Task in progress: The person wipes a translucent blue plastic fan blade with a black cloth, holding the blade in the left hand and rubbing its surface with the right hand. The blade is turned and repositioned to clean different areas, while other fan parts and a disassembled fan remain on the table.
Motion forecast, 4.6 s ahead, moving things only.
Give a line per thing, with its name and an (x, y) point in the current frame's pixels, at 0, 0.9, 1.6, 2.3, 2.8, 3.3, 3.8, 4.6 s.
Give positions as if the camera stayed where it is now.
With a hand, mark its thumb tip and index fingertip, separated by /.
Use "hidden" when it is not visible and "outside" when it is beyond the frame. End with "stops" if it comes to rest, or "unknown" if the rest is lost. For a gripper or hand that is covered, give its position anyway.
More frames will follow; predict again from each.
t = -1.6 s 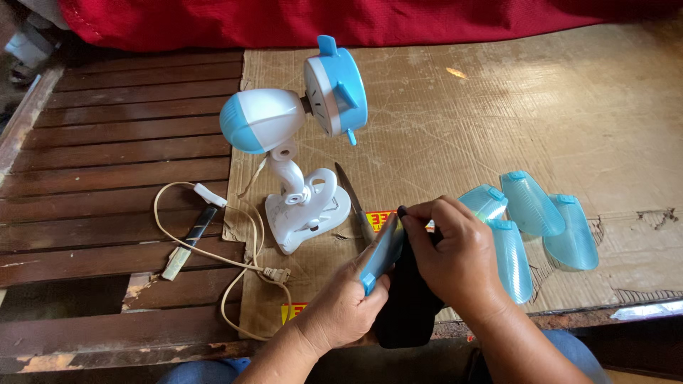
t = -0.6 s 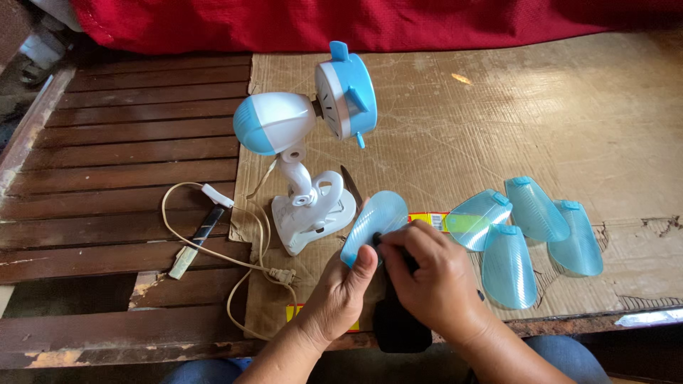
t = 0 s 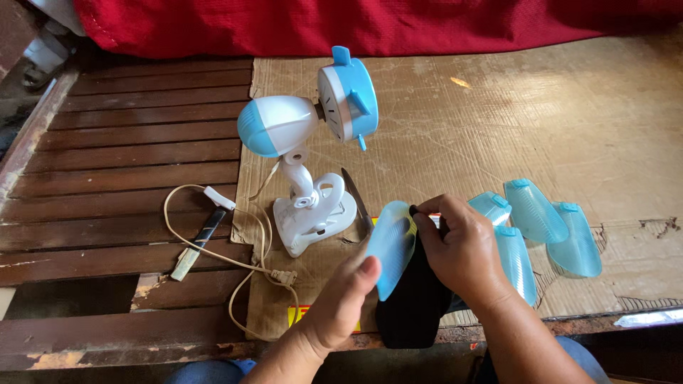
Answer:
translucent blue fan blade: (391, 247) (403, 273) (401, 264) (400, 257) (385, 260) (389, 249) stops
black cloth: (414, 293) (426, 313) (425, 309) (422, 299) (416, 317) (414, 303) stops
left hand: (374, 262)/(398, 223) (397, 268)/(410, 232) (394, 266)/(405, 228) (394, 267)/(406, 224) (394, 268)/(404, 241) (382, 253)/(391, 230) (379, 252)/(385, 231) (385, 263)/(399, 241)
right hand: (417, 216)/(423, 211) (412, 221)/(413, 214) (414, 223)/(416, 216) (420, 218)/(423, 211) (398, 242)/(395, 233) (407, 230)/(408, 221) (408, 228)/(408, 217) (410, 231)/(415, 226)

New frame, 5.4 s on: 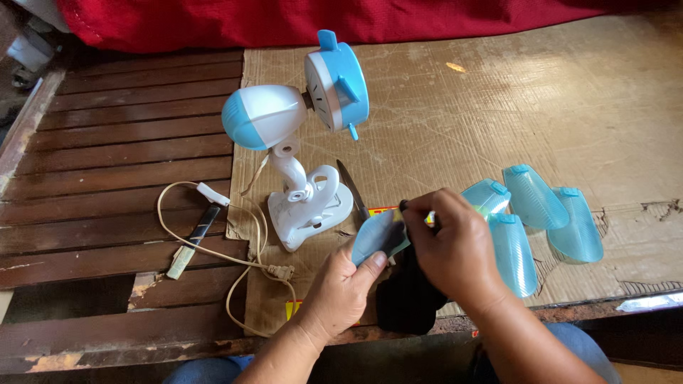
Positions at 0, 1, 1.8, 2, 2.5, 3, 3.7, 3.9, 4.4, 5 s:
translucent blue fan blade: (380, 238) (371, 225) (361, 218) (364, 220) (367, 248) (376, 247) (373, 259) (372, 251) (360, 231) (379, 254)
black cloth: (409, 288) (409, 289) (409, 288) (412, 279) (413, 279) (414, 280) (421, 275) (406, 297) (432, 258) (408, 303)
left hand: (383, 254)/(393, 227) (372, 244)/(383, 224) (357, 233)/(368, 212) (360, 235)/(374, 214) (331, 222)/(386, 222) (361, 281)/(395, 241) (366, 236)/(369, 227) (359, 230)/(364, 217) (327, 213)/(364, 207) (360, 233)/(382, 205)
right hand: (409, 213)/(413, 209) (405, 216)/(413, 210) (404, 213)/(413, 209) (414, 205)/(424, 206) (415, 210)/(421, 207) (409, 218)/(407, 217) (422, 205)/(424, 204) (397, 228)/(401, 223) (359, 269)/(359, 259) (397, 218)/(400, 213)

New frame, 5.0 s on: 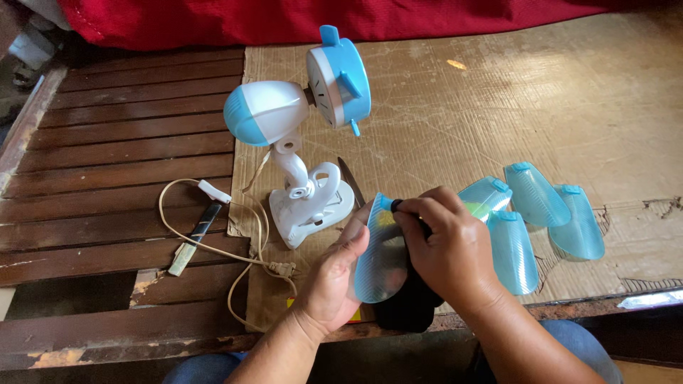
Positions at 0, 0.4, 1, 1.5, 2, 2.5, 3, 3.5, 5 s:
translucent blue fan blade: (380, 251) (381, 250) (371, 242) (366, 227) (370, 230) (366, 236) (370, 243) (347, 224) (347, 228)
black cloth: (409, 299) (407, 299) (396, 307) (443, 266) (459, 277) (392, 308) (400, 306) (446, 271) (400, 308)
left hand: (361, 229)/(383, 202) (363, 230)/(385, 202) (354, 223)/(389, 224) (340, 216)/(376, 218) (343, 217)/(384, 225) (342, 216)/(380, 221) (354, 221)/(390, 220) (321, 205)/(358, 195) (317, 203)/(358, 195)
right hand: (398, 215)/(401, 209) (401, 214)/(404, 209) (374, 244)/(378, 235) (355, 271)/(357, 262) (360, 263)/(362, 254) (365, 259)/(367, 251) (384, 234)/(386, 227) (356, 271)/(357, 264) (371, 252)/(372, 245)

